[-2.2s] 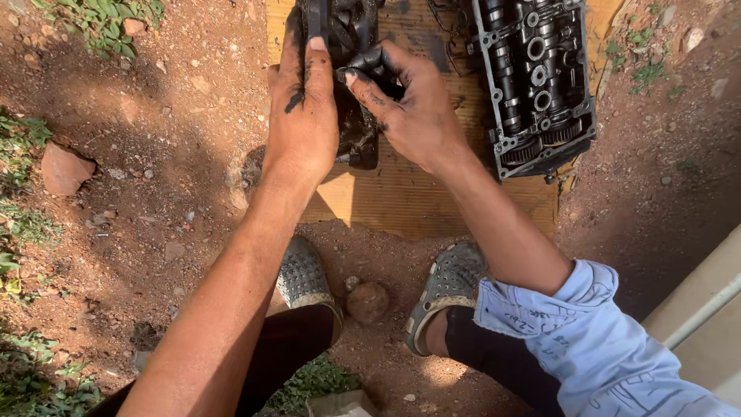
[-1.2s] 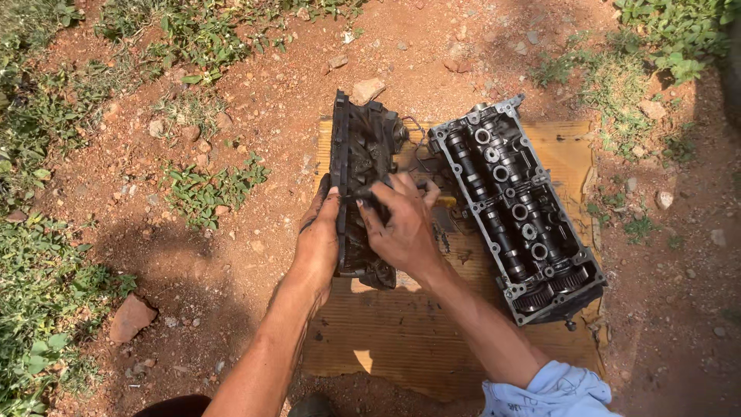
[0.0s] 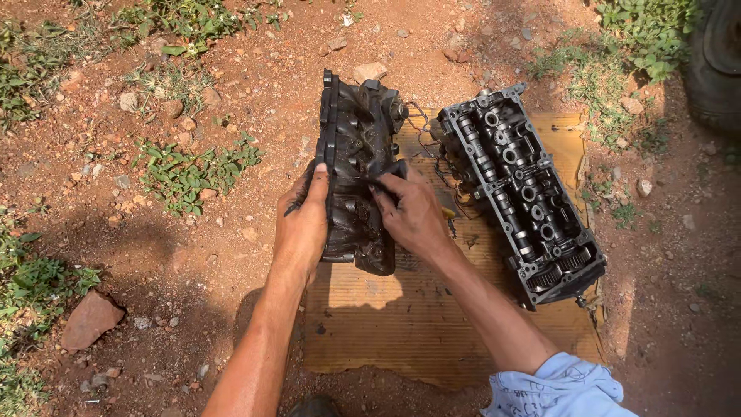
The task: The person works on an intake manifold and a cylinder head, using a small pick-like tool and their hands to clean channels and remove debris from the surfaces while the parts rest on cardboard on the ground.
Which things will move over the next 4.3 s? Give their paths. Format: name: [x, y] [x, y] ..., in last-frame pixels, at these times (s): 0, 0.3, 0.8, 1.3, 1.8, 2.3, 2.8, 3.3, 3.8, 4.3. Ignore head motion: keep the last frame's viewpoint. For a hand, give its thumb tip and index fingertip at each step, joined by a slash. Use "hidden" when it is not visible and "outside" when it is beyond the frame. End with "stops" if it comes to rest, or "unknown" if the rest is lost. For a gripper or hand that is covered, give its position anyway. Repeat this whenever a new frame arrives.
black intake manifold: [359, 171] [364, 161] [375, 159] [377, 160] [389, 162] [387, 164] [378, 173] [380, 173] [363, 168] [363, 178]
yellow-handled scraper knife: [408, 197] [397, 177] [442, 174] [391, 189] [392, 193] [395, 195] [419, 213] [390, 219] [411, 231] [457, 236]
left hand: [322, 170]/[337, 178] [334, 172]/[326, 176] [352, 176]/[357, 170] [351, 180]/[354, 174] [364, 183]/[358, 174] [365, 187]/[366, 177] [352, 180]/[341, 177] [354, 184]/[343, 176] [334, 181]/[322, 175] [342, 189]/[338, 186]
right hand: [378, 200]/[368, 184] [381, 195]/[369, 174] [384, 186]/[380, 174] [382, 209]/[369, 188] [388, 204]/[379, 185] [391, 205]/[381, 189] [415, 217]/[410, 203] [385, 214]/[378, 201] [400, 212]/[394, 195] [462, 246]/[452, 231]

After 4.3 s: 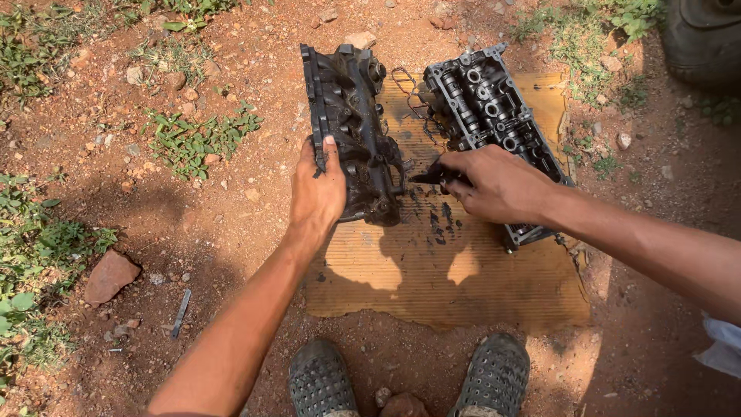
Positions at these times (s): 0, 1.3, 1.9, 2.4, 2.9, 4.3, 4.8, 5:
black intake manifold: [351, 133] [363, 127] [365, 128] [360, 128] [357, 131] [365, 128] stops
yellow-handled scraper knife: [442, 177] [426, 204] [426, 193] [392, 211] [418, 214] [430, 221] [398, 178] [388, 181]
left hand: [332, 143]/[329, 145] [341, 155]/[333, 149] [343, 155]/[340, 153] [338, 164]/[335, 158] [338, 172]/[333, 164] [351, 194]/[333, 172] [343, 202]/[327, 176] [345, 203]/[325, 178]
right hand: [447, 184]/[438, 174] [398, 205]/[396, 195] [391, 203]/[397, 200] [390, 216]/[384, 223] [386, 204]/[389, 201] [396, 213]/[401, 215] [410, 181]/[407, 181] [403, 186]/[396, 187]

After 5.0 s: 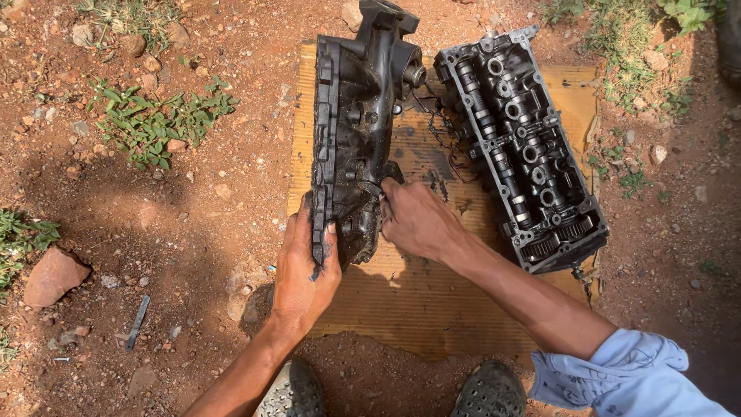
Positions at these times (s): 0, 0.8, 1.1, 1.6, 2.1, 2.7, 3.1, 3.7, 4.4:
black intake manifold: [355, 137] [311, 152] [313, 148] [314, 153] [312, 181] [332, 177] [332, 173] [323, 180] [326, 179]
yellow-handled scraper knife: [382, 195] [399, 218] [356, 196] [381, 207] [407, 220] [394, 240] [401, 225] [412, 183] [392, 201]
left hand: [329, 226]/[309, 193] [282, 209]/[266, 212] [292, 211]/[275, 216] [300, 213]/[289, 223] [298, 233]/[319, 220] [320, 235]/[338, 231] [345, 244]/[326, 248] [325, 235]/[330, 243] [313, 218]/[301, 211]
right hand: [398, 203]/[391, 201] [355, 206]/[368, 211] [350, 218]/[361, 207] [357, 229]/[366, 224] [365, 212]/[367, 200] [359, 238]/[361, 233] [370, 218]/[369, 211] [376, 194]/[370, 188] [360, 202]/[354, 193]

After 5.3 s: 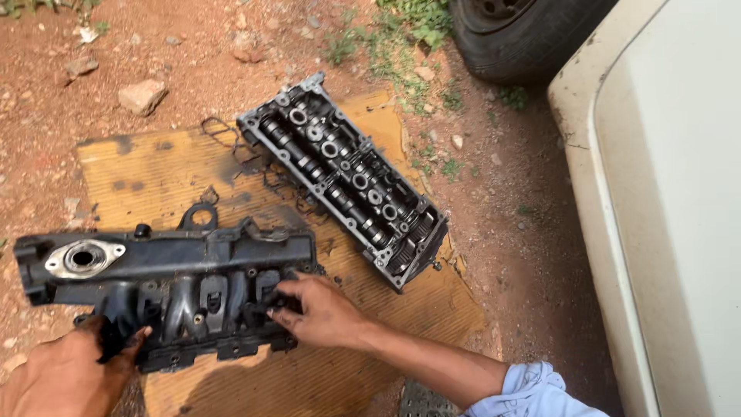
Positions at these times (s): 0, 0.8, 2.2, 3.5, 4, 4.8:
black intake manifold: [179, 290] [210, 277] [198, 284] [196, 279] [211, 255] [185, 275]
yellow-handled scraper knife: [284, 301] [340, 272] [344, 302] [347, 268] [334, 264] [319, 250]
left hand: [141, 342]/[105, 337] [237, 285]/[206, 216] [223, 294]/[199, 223] [197, 277]/[126, 268] [224, 243]/[124, 214] [209, 244]/[110, 209]
right hand: [276, 321]/[274, 303] [349, 293]/[327, 288] [356, 307]/[342, 301] [346, 266]/[335, 256] [344, 269]/[329, 253] [318, 265]/[325, 254]

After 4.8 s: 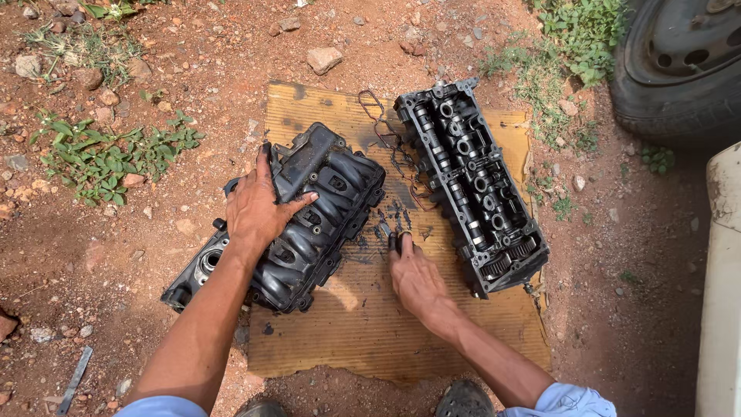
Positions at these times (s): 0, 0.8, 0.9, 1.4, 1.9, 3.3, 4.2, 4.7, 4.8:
black intake manifold: [292, 220] [319, 197] [308, 193] [307, 196] [318, 241] [304, 257] [307, 255] stops
yellow-handled scraper knife: [401, 241] [445, 255] [464, 230] [682, 65] [417, 160] [384, 189] [375, 196] stops
left hand: [318, 201]/[259, 149] [308, 202]/[265, 156] [301, 196]/[250, 158] [298, 196]/[240, 168] [314, 203]/[254, 146] [312, 178]/[297, 161] [310, 176]/[298, 160] stops
right hand: [397, 253]/[403, 247] [446, 260]/[440, 246] [464, 238]/[456, 227] [708, 15]/[673, 25] [426, 167]/[417, 144] [379, 195]/[392, 206] [381, 206]/[391, 212] [381, 210]/[373, 202] [379, 207]/[370, 204]

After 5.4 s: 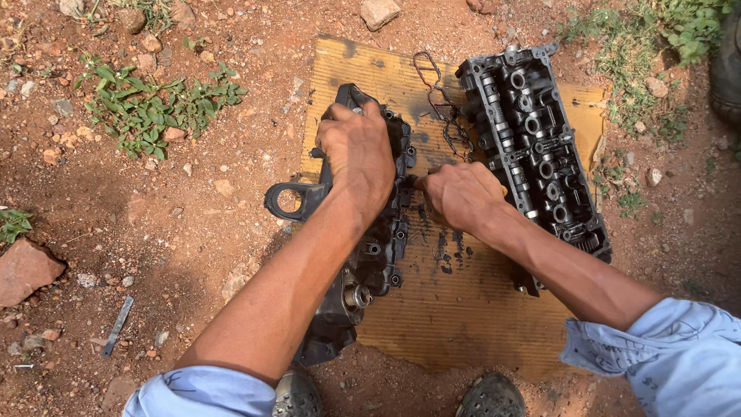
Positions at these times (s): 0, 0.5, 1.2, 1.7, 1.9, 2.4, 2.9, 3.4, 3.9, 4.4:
black intake manifold: [358, 228] [354, 224] [355, 224] [354, 226] [357, 229] [355, 223] [361, 232] [351, 229] [347, 221] [493, 176]
yellow-handled scraper knife: [428, 185] [423, 184] [450, 202] [450, 206] [437, 232] [429, 242] [429, 259] [426, 173] [455, 189] [642, 195]
left hand: [361, 142]/[350, 121] [361, 144]/[350, 121] [364, 144]/[352, 119] [361, 149]/[348, 127] [363, 145]/[349, 117] [361, 151]/[353, 122] [358, 150]/[348, 122] [352, 164]/[335, 106] [353, 143]/[337, 138] [458, 221]/[432, 115]
right hand: [440, 197]/[438, 200] [434, 199]/[430, 193] [438, 219]/[432, 214] [439, 219]/[440, 219] [454, 249]/[431, 226] [445, 260]/[432, 251] [439, 269]/[428, 268] [440, 197]/[425, 175] [457, 199]/[449, 190] [650, 188]/[643, 152]

